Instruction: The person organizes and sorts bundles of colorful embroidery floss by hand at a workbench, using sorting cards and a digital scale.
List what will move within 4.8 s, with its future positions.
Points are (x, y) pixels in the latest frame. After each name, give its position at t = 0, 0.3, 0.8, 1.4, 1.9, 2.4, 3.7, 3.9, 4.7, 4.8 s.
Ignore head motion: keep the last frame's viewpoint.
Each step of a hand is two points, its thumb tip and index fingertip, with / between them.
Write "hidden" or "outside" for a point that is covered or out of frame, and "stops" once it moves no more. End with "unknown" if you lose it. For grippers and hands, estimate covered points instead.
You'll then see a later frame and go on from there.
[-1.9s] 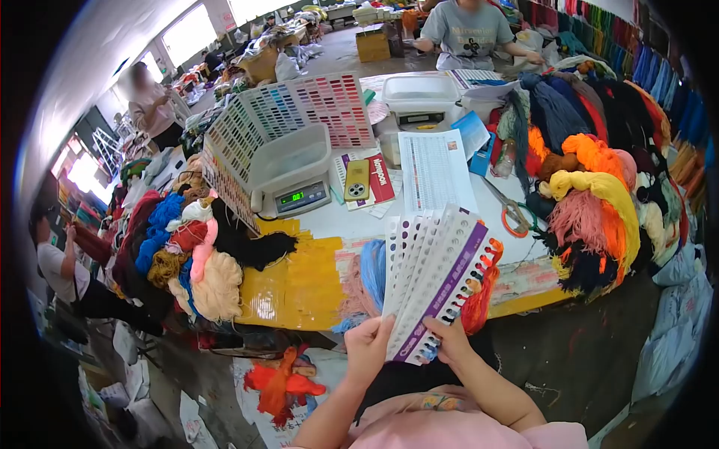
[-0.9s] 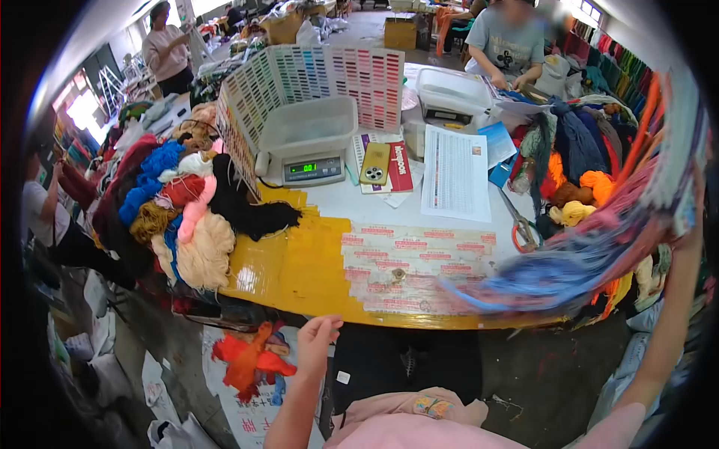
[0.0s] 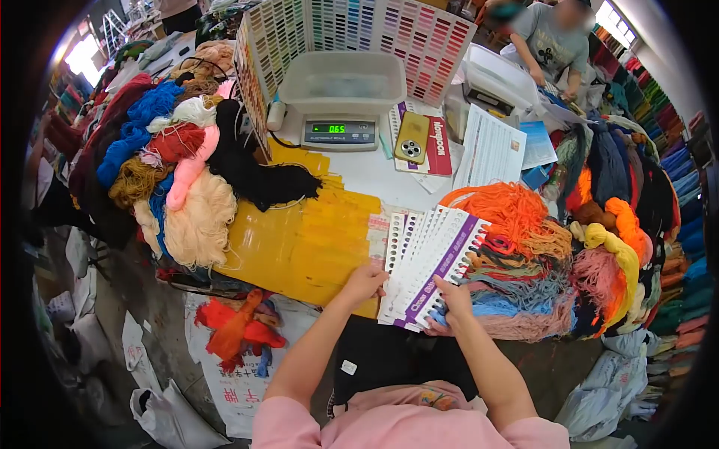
white and purple sorting cards with floss: (433, 267) (441, 267) (428, 265) (428, 265) (438, 264) (438, 270) (444, 271) (445, 269) (590, 240) (519, 262)
left hand: (387, 274)/(389, 281) (387, 275)/(384, 284) (386, 278)/(396, 257) (394, 278)/(403, 259) (403, 281)/(406, 259) (404, 281)/(406, 259) (426, 283)/(426, 257) (427, 278)/(435, 256) (438, 290)/(439, 258) (437, 289)/(438, 258)
right hand: (437, 281)/(442, 272) (452, 277)/(456, 270) (434, 273)/(440, 266) (442, 271)/(447, 264) (453, 278)/(459, 270) (457, 283)/(463, 274) (463, 283)/(463, 286) (461, 283)/(462, 284) (600, 252)/(599, 255) (539, 267)/(538, 272)

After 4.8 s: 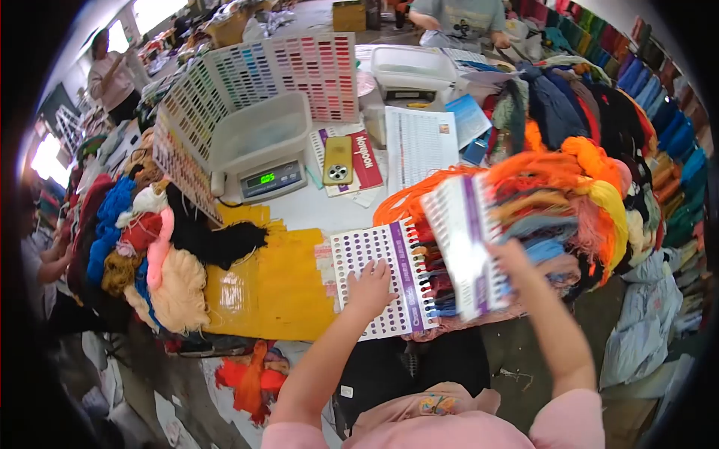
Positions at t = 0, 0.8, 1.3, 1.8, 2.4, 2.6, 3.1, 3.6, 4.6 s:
white and purple sorting cards with floss: (466, 245) (406, 273) (402, 275) stops
right hand: (489, 243)/(493, 248) (437, 270)/(437, 273) (438, 269)/(441, 274) (448, 265)/(453, 274) (449, 264)/(454, 273) (455, 266)/(462, 273) (460, 262)/(467, 270) (464, 268)/(466, 272) (601, 417)/(620, 403)

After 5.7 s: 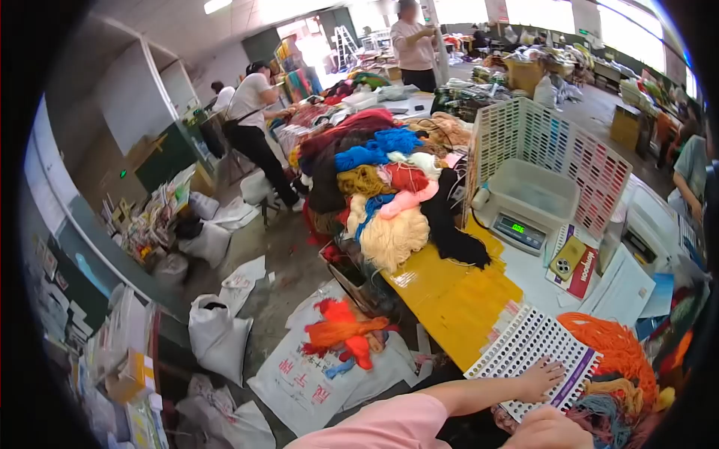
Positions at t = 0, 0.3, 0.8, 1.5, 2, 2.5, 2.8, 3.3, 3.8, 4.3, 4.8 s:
left hand: (543, 400)/(561, 376) (542, 397)/(557, 378) (451, 403)/(451, 402) (467, 422)/(469, 421) (406, 373)/(406, 381) (396, 390)/(399, 393) (407, 390)/(409, 392) (429, 382)/(429, 384) (403, 377)/(404, 379) (424, 373)/(421, 373) (445, 406)/(437, 401)

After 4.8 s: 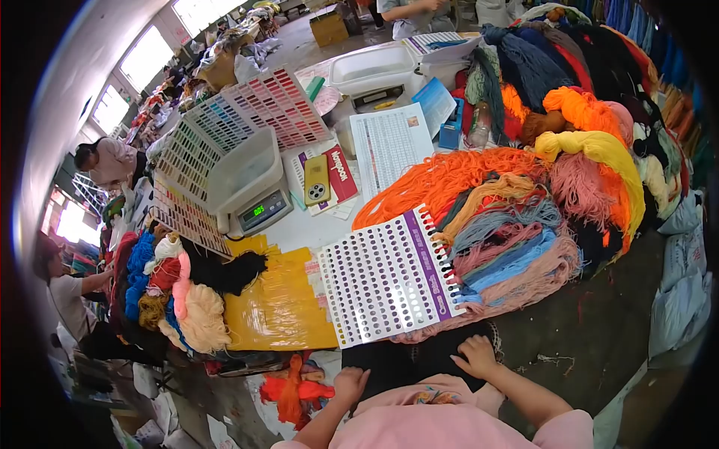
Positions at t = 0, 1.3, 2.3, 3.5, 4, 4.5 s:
yellow floss skein: (604, 152) (604, 152) (604, 152) (600, 179) (640, 305) (365, 343)
left hand: (369, 374)/(361, 377) (359, 373)/(357, 380) (374, 375)/(364, 380) (352, 370)/(351, 374) (348, 366)/(352, 370) (357, 358)/(340, 332)
right hand: (453, 357)/(463, 353) (452, 363)/(466, 367) (478, 365)/(483, 377) (591, 181)/(589, 169) (654, 299)/(638, 299) (357, 366)/(355, 348)

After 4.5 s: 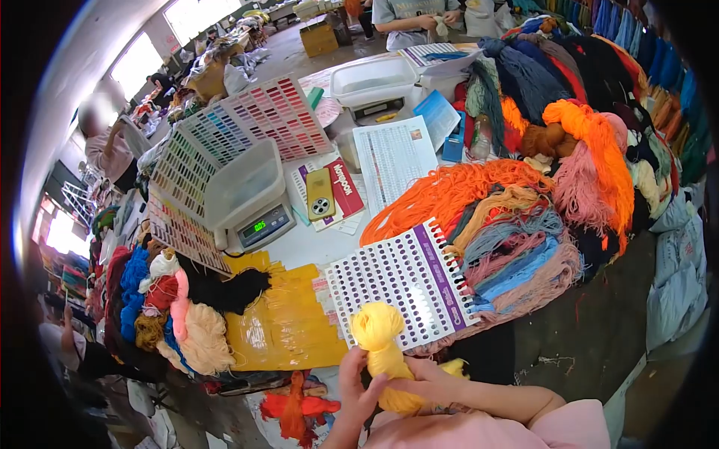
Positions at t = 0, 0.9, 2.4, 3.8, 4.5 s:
yellow floss skein: (388, 359) (392, 369) (233, 397) (183, 354) (188, 414)
left hand: (385, 375)/(367, 351) (377, 393)/(371, 362) (143, 401)/(133, 389) (99, 365)/(100, 334) (153, 385)/(158, 389)
right hand: (389, 383)/(381, 365) (386, 401)/(401, 392) outside (221, 396)/(228, 391) (317, 371)/(308, 359)

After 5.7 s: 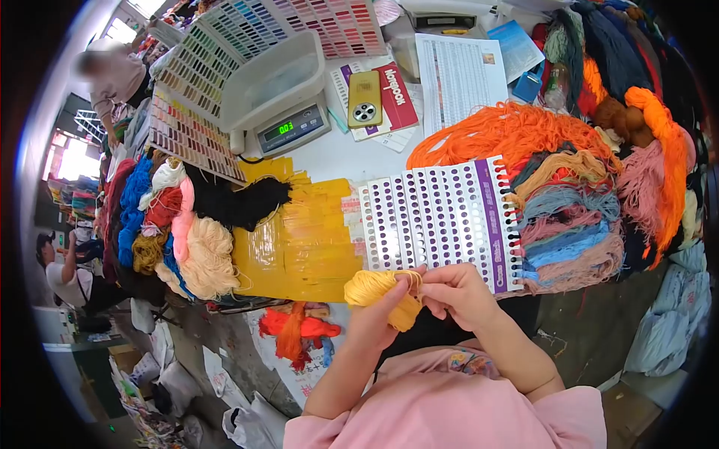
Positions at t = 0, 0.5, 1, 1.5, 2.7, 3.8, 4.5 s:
yellow floss skein: (382, 294) (386, 296) (395, 298) (394, 297) (387, 298) (279, 326) (333, 225)
thin length of yellow floss: hidden hidden (436, 281) (431, 283) (422, 281) (617, 155) (479, 157)
left hand: (403, 284)/(412, 270) (399, 281)/(415, 269) (408, 288)/(430, 279) (414, 288)/(420, 272) (404, 289)/(419, 273) (227, 305)/(231, 302) (361, 199)/(361, 201)
right hand: (425, 289)/(415, 289) (419, 292)/(414, 290) (427, 299)/(416, 294) (441, 293)/(431, 294) (425, 300)/(416, 294) (651, 121)/(646, 119) (373, 201)/(377, 185)

